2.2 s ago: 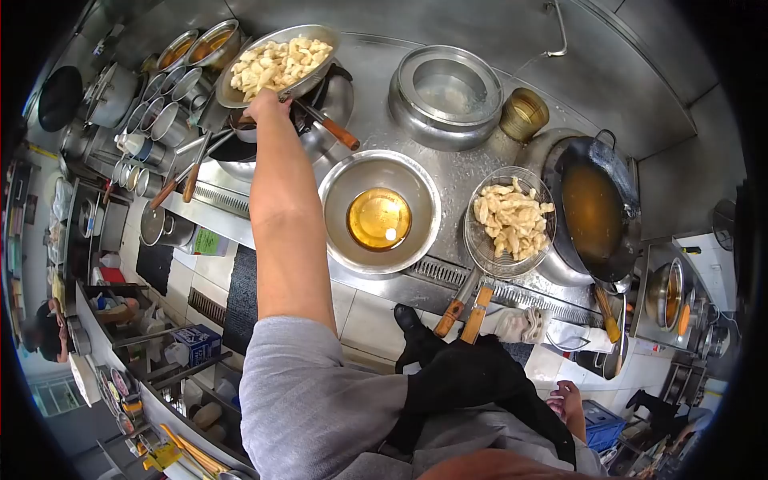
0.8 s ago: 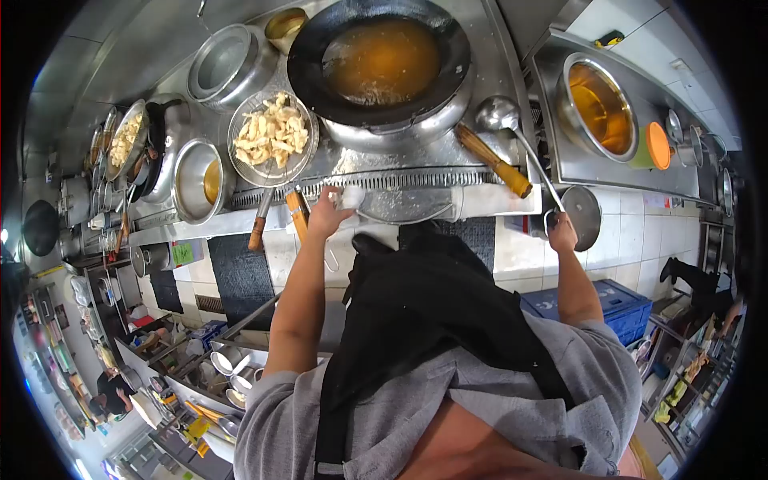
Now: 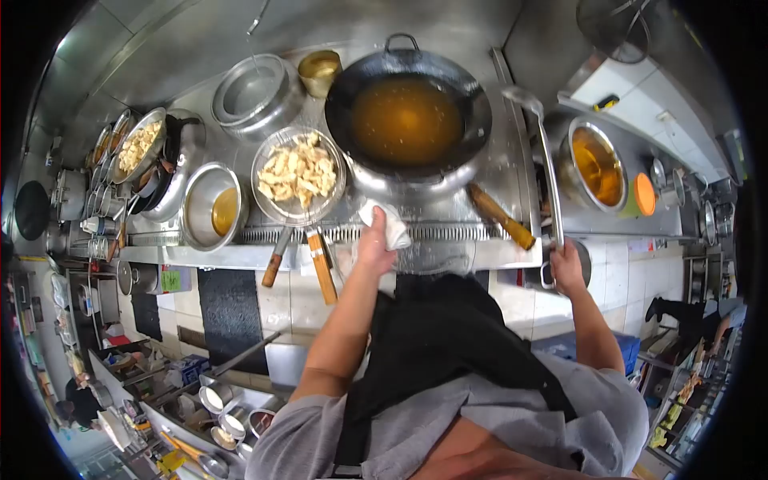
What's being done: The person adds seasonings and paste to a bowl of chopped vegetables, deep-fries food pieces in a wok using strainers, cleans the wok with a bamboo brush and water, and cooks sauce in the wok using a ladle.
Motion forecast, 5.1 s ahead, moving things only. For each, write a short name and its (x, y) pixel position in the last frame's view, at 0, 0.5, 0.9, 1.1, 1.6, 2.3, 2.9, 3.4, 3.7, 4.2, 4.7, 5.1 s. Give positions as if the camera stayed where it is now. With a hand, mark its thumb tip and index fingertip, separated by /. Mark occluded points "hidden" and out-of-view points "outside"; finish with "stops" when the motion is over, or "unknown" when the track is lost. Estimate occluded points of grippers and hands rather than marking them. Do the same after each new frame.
black wok: (408, 115) (408, 113) (408, 106) (378, 101) (280, 154) (247, 176) (239, 158) (255, 152) (266, 149) (285, 143) (402, 120) (410, 113)
long steel ladle with wooden grip: (547, 168) (454, 56) (450, 36) (427, 27) (288, 77) (204, 127) (178, 114) (233, 103) (274, 99) (352, 98) (449, 93) (264, 83)
white folded cloth: (386, 224) (411, 187) (405, 185) (381, 185) (278, 240) (252, 259) (244, 251) (256, 244) (263, 240) (276, 233) (408, 183) (367, 277)
left hand: (377, 206)/(394, 208) (416, 166)/(419, 170) (408, 170)/(408, 170) (375, 176)/(375, 175) (258, 237)/(259, 238) (227, 263)/(228, 263) (214, 252)/(214, 256) unknown
right hand: (556, 250)/(560, 237) (502, 94)/(491, 69) (517, 77)/(498, 51) (498, 67)/(474, 39) (359, 96)/(339, 71) (244, 131)/(233, 112) (204, 97)/(196, 94) unknown

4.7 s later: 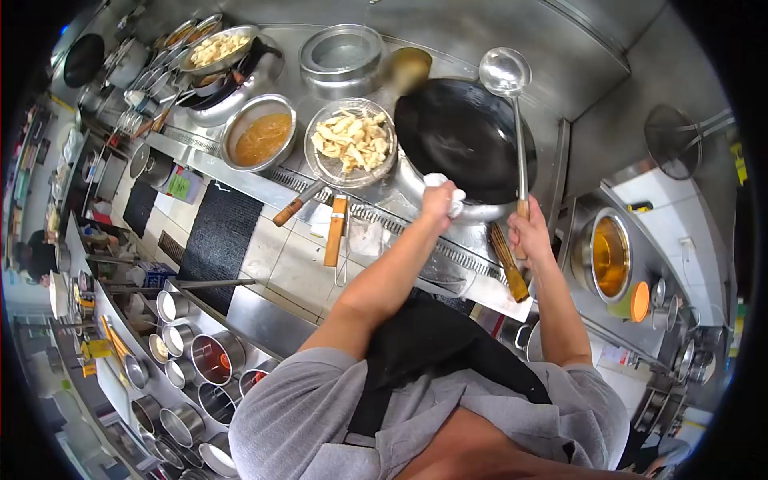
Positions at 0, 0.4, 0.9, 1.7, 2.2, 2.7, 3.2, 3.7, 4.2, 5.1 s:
long steel ladle with wooden grip: (518, 132) (361, 49) (353, 43) (597, 252) (584, 217) (373, 54) (325, 50) (465, 76) (609, 247) (534, 222)
white folded cloth: (446, 193) (367, 251) (278, 264) (385, 296) (360, 338) (269, 312) (237, 269) (324, 246) (412, 282) (432, 184)
left hand: (453, 183)/(454, 188) (370, 242)/(379, 243) (281, 261)/(291, 256) (397, 299)/(397, 282) (371, 335)/(368, 321) (270, 304)/(276, 302) (239, 262)/(246, 255) (330, 239)/(339, 230) (420, 268)/(420, 269) (443, 178)/(439, 174)
right hand: (510, 217)/(519, 194) (370, 88)/(377, 68) (377, 43)/(372, 47) (581, 249)/(577, 232) (545, 255)/(558, 223) (370, 96)/(373, 78) (343, 44)/(344, 46) (493, 92)/(490, 97) (569, 274)/(586, 242) (516, 291)/(523, 274)

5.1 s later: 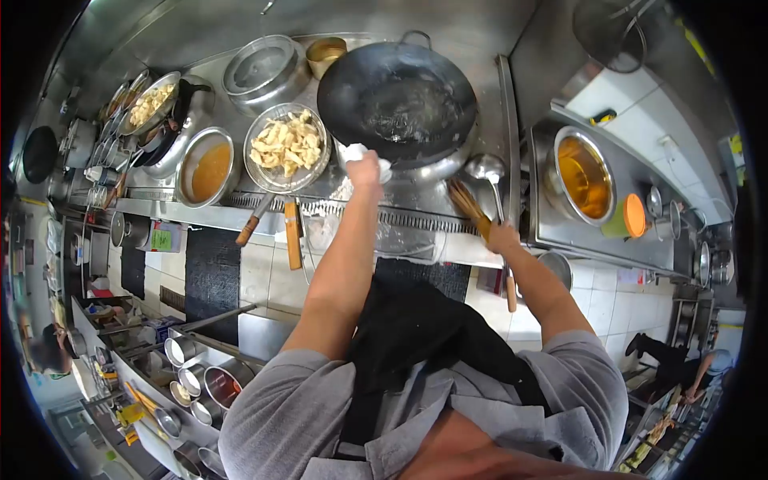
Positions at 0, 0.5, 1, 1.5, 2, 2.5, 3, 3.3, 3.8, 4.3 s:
white folded cloth: (364, 160) (338, 141) (334, 140) (337, 142) (329, 147) (337, 141) stops
bamboo wok brush: (473, 211) (502, 186) (355, 85) (364, 101) (384, 142) (416, 143) (386, 151) (413, 72) (425, 90) (446, 90)
left hand: (373, 151)/(368, 148) (351, 137)/(326, 143) (349, 142)/(326, 145) (350, 140)/(330, 146) (331, 144)/(320, 149) (346, 139)/(324, 146) (349, 142)/(329, 145) (351, 145)/(338, 146) stops
right hand: (492, 240)/(496, 221) (503, 219)/(501, 200) (357, 96)/(363, 99) (372, 108)/(377, 102) (394, 137)/(391, 137) (426, 136)/(420, 130) (395, 146)/(398, 146) (423, 79)/(429, 79) (428, 89)/(439, 93) (452, 93)/(454, 87)

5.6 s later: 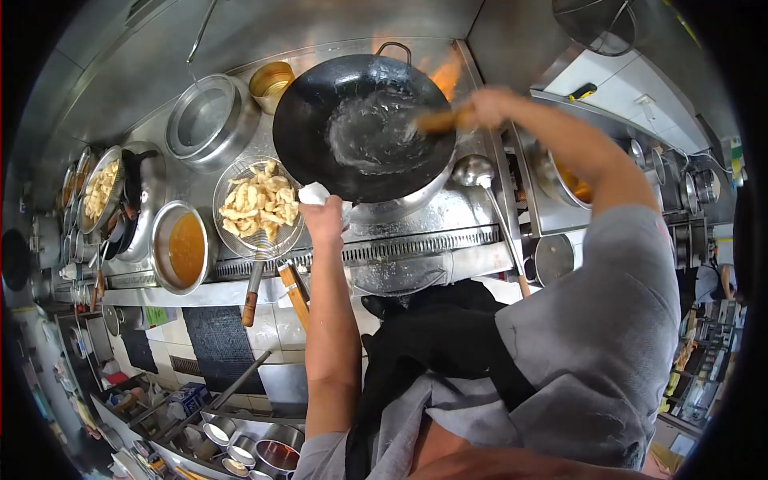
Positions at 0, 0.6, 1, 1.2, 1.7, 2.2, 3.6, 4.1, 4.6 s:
black wok: (364, 127) (362, 127) (363, 127) (354, 139) (353, 132) (413, 118) (360, 122) stops
white folded cloth: (318, 197) (315, 196) (316, 198) (302, 210) (290, 192) (385, 221) (363, 205) stops
bamboo wok brush: (444, 120) (432, 170) (320, 130) (387, 180) (509, 178) (463, 159) (416, 37) (435, 31) (441, 29)
left hand: (335, 195)/(324, 194) (329, 194)/(316, 193) (334, 202)/(330, 201) (316, 214)/(304, 205) (311, 203)/(292, 185) (411, 239)/(377, 207) (371, 194)/(367, 196) stops
right hand: (465, 125)/(460, 117) (452, 176)/(458, 174) (339, 153)/(341, 133) (415, 180)/(399, 159) (523, 193)/(518, 184) (482, 173)/(471, 177) (408, 61)/(426, 49) (428, 53)/(445, 45) (435, 56)/(452, 45)

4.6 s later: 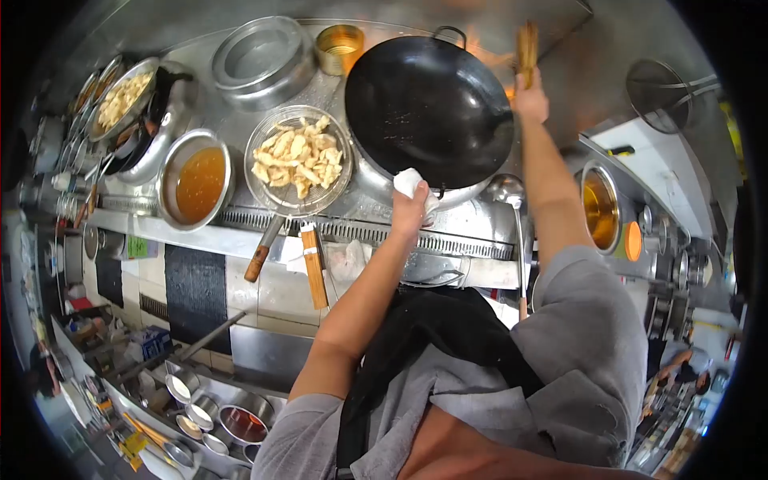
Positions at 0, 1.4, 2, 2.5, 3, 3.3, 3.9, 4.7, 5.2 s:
long steel ladle with wooden grip: (517, 234) (517, 234) (517, 234) (517, 234) (517, 234) (517, 234) (519, 239) (604, 283) (609, 292)
white folded cloth: (410, 186) (361, 261) stops
bamboo wok brush: (527, 55) (484, 245) stops
left hand: (423, 183)/(423, 185) (342, 329)/(324, 305) (125, 216)/(121, 213) (116, 118)/(119, 125) (113, 136)/(111, 137) (112, 128)/(115, 132) (161, 205)/(157, 206) (326, 299)/(319, 289) (301, 354)/(294, 347)
right hand: (518, 77)/(533, 73) (453, 288)/(454, 281) (441, 303)/(439, 297) (433, 349)/(438, 343) (413, 330)/(417, 322) (421, 328)/(425, 317) (521, 315)/(529, 308) (562, 331)/(571, 317) (592, 332)/(598, 310)

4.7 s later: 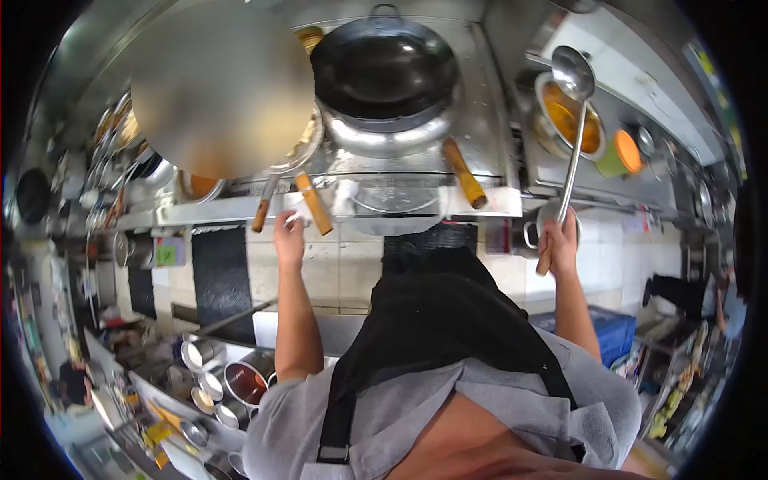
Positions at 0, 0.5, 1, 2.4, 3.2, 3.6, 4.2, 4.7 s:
long steel ladle with wooden grip: (574, 156) (592, 174) (507, 97) (310, 129) (263, 357) (258, 355) (261, 367) (269, 377)
left hand: (301, 221)/(295, 215) (289, 289)/(284, 283) (307, 254)/(299, 243) (436, 417)/(425, 411) (356, 429)/(344, 417) (352, 428)/(340, 416) (358, 430)/(345, 420) (358, 430)/(346, 418)
right hand: (547, 221)/(554, 206) (585, 219)/(590, 200) (533, 160)/(534, 127) (358, 177)/(330, 166) (295, 376)/(265, 376) (287, 376)/(257, 379) (271, 407)/(260, 391) (274, 412)/(267, 408)

